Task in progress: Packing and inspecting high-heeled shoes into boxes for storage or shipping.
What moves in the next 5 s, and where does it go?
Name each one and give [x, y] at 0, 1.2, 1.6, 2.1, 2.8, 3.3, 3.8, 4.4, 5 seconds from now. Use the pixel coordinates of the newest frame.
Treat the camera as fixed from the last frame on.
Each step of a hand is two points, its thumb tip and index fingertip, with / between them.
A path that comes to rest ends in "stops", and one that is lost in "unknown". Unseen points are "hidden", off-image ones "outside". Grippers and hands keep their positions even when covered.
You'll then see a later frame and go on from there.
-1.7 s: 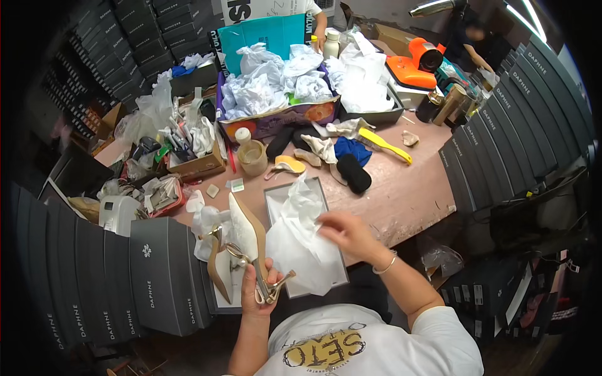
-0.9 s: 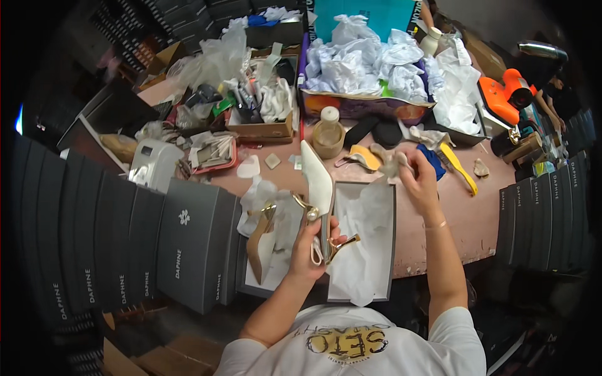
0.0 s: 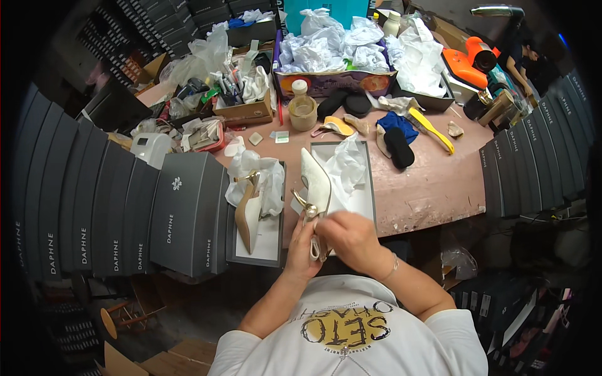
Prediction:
white high-heeled shoe with gold heel: [316, 191] [297, 186] [304, 193] [301, 191] [292, 191] [291, 189] [287, 183] [280, 184] [271, 177]
small off-white cleaning cloth: [322, 220] hidden hidden [352, 248] [304, 249] [301, 235] [297, 240] [297, 241] [327, 152]
left hand: [313, 219]/[318, 211] [289, 207]/[307, 208] [294, 214]/[306, 217] [287, 208]/[306, 209] [288, 206]/[307, 213] [287, 208]/[305, 214] [281, 207]/[301, 211] [278, 204]/[298, 209] [274, 196]/[280, 193]
right hand: [326, 235]/[323, 230] [312, 237]/[307, 234] [310, 242]/[308, 235] [344, 226]/[346, 219] [313, 261]/[302, 247] [311, 255]/[299, 241] [309, 257]/[297, 245] [309, 256]/[297, 244] [331, 142]/[325, 135]

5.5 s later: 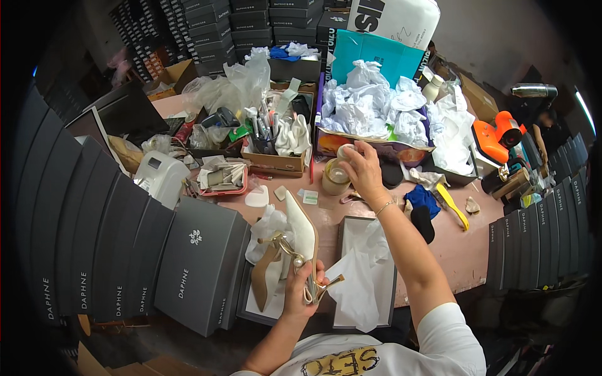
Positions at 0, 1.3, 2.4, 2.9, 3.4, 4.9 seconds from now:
white high-heeled shoe with gold heel: [303, 241] [301, 249] [317, 258] [326, 270] [321, 264] [358, 269]
white high-heeled shoe with gold heel: [266, 274] [266, 274] [266, 274] [266, 274] [266, 274] [307, 321]
small off-white cleaning cloth: [345, 156] [313, 301] [333, 326] [350, 341] [321, 340] [400, 218]
left hand: [306, 262]/[312, 256] [297, 268]/[320, 275] [311, 290]/[321, 276] [306, 290]/[328, 281] [308, 284]/[310, 269] [297, 307]/[295, 290]
right hand: [346, 162]/[348, 151] [323, 320]/[316, 312] [335, 331]/[331, 319] [351, 341]/[350, 333] [336, 350]/[330, 343] [347, 298]/[347, 272]

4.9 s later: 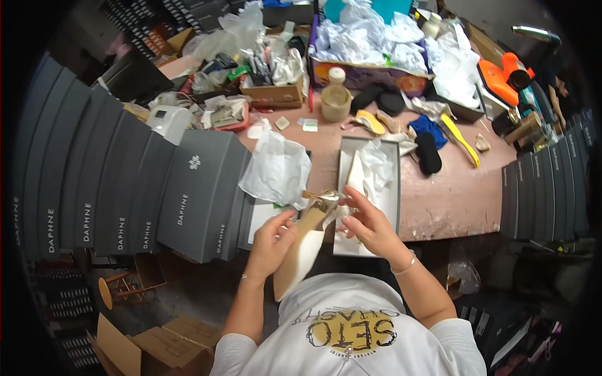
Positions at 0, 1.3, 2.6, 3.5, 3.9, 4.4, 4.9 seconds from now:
white high-heeled shoe with gold heel: [303, 246] [312, 230] [303, 229] [302, 217] [298, 224] [324, 201] [392, 193]
left hand: [293, 231]/[292, 214] [305, 249]/[287, 213] [254, 230]/[248, 217] [300, 199]/[316, 190] [304, 203]/[325, 189] [322, 205]/[300, 179] [274, 145]/[270, 141]
right hand: [344, 219]/[345, 192] [362, 246]/[342, 218] [358, 241]/[342, 219] [326, 276]/[321, 256] [314, 286]/[308, 276] [336, 262]/[338, 210] [422, 217]/[392, 203]

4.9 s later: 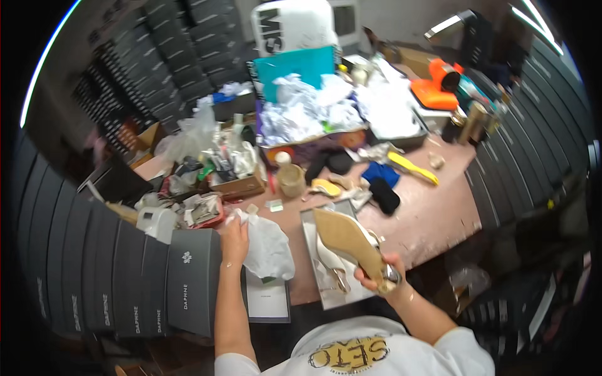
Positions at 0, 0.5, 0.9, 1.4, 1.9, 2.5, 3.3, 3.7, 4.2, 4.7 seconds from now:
white high-heeled shoe with gold heel: [330, 259] [330, 259] [330, 259] [330, 259] [330, 259] [330, 259] [333, 249] [255, 275] stops
white high-heeled shoe with gold heel: [352, 244] [329, 280] [310, 294] [330, 283] hidden hidden hidden hidden hidden hidden
white fabric dust bag: [350, 280] [350, 280] [350, 280] [350, 280] [350, 280] [350, 280] [343, 226] [265, 251] [261, 247] [258, 244]
white fabric dust bag: [264, 246] [288, 264] [282, 263] [298, 252] [304, 258] [276, 268] [422, 253] [367, 245] [362, 234] [346, 275]
left hand: [250, 230]/[246, 226] [312, 299]/[309, 295] [269, 286]/[252, 272] [309, 294]/[307, 281] [313, 299]/[311, 290] [255, 287]/[265, 273] [339, 263]/[343, 256] [270, 283]/[274, 262] [323, 261]/[331, 248] [335, 233]/[337, 230]
right hand: [385, 255]/[355, 252] [347, 293]/[331, 277] [333, 313]/[318, 287] [322, 268]/[314, 269] [296, 263]/[292, 250] [291, 315]/[279, 294] [418, 266]/[416, 251] [364, 263]/[359, 254] [373, 269]/[366, 257] [359, 296]/[362, 277]

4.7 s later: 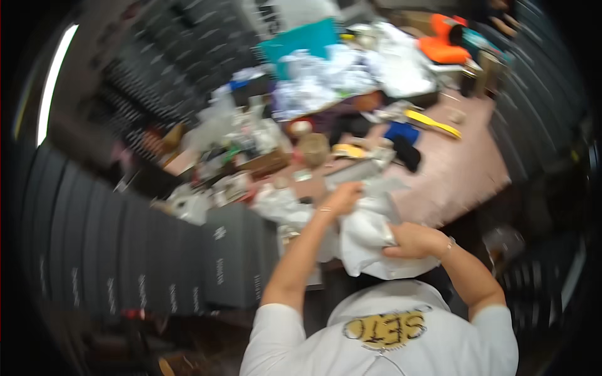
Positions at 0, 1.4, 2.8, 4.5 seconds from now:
white high-heeled shoe with gold heel: [290, 235] [290, 235] [373, 221] [359, 226]
white fabric dust bag: [285, 209] [285, 209] [300, 238] [335, 221]
white fabric dust bag: [374, 237] [328, 234] [311, 207] [311, 207]
left hand: [359, 196]/[361, 194] [353, 232]/[355, 231] [279, 187]/[272, 191] [371, 265]/[378, 251]
right hand: [388, 254]/[390, 236] [363, 263]/[358, 240] [396, 246]/[385, 208] [337, 227]/[328, 208]

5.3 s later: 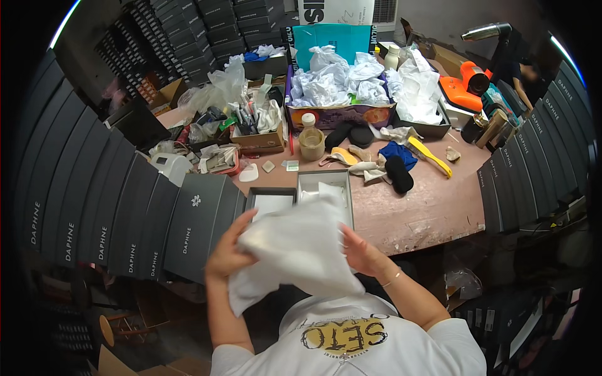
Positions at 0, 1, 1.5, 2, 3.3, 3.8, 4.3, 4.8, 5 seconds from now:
white fabric dust bag: [293, 250] [336, 215] [325, 221] hidden hidden hidden hidden hidden hidden
gray shoebox lid: [270, 207] [270, 207] [270, 207] [316, 206] hidden hidden hidden hidden hidden
closed gray Daphne shoebox: [200, 226] [200, 226] [200, 226] [200, 226] [200, 226] [200, 226] [202, 224] [283, 221] [330, 225]
left hand: [264, 251]/[256, 209] [324, 245]/[332, 236] [303, 240]/[302, 231] [272, 249]/[277, 234] unknown
right hand: [342, 250]/[325, 238] [336, 206]/[337, 194] [328, 229]/[325, 208] [331, 233]/[343, 203] unknown

